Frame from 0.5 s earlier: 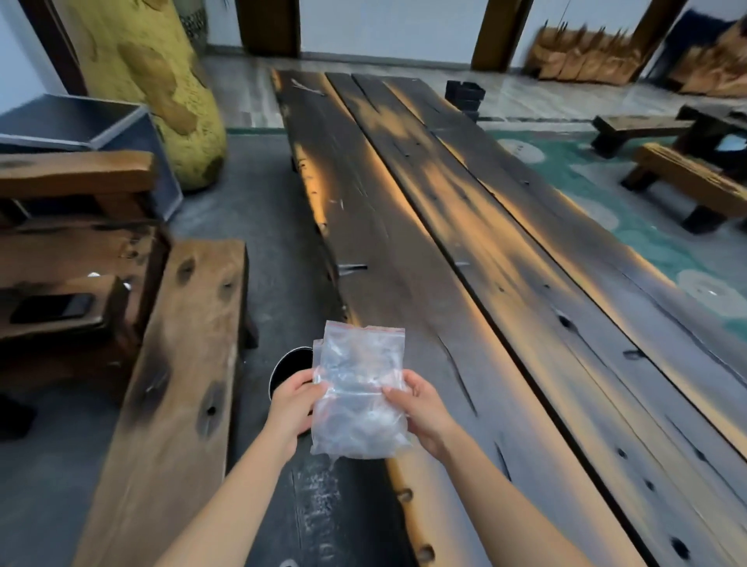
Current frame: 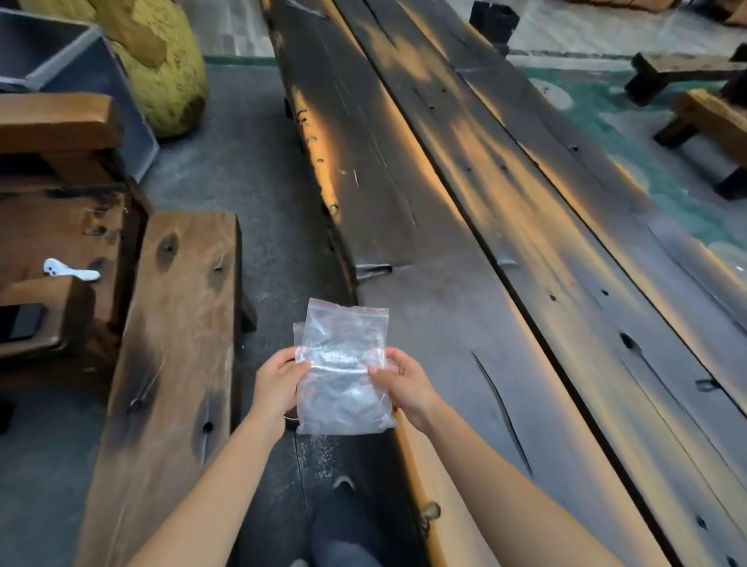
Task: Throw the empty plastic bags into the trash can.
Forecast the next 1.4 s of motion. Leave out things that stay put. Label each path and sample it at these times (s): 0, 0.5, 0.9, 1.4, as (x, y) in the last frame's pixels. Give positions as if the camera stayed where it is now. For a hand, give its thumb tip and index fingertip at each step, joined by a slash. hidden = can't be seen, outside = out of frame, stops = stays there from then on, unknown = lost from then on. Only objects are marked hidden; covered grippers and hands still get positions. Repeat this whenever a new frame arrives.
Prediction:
clear plastic zip bags: (343, 368) (300, 319) (298, 355) (304, 352)
left hand: (308, 362)/(311, 351) (289, 312)/(292, 304) (290, 349)/(291, 347) (296, 347)/(300, 346)
right hand: (368, 369)/(369, 359) (356, 307)/(361, 279) (358, 297)/(360, 275) (359, 298)/(360, 277)

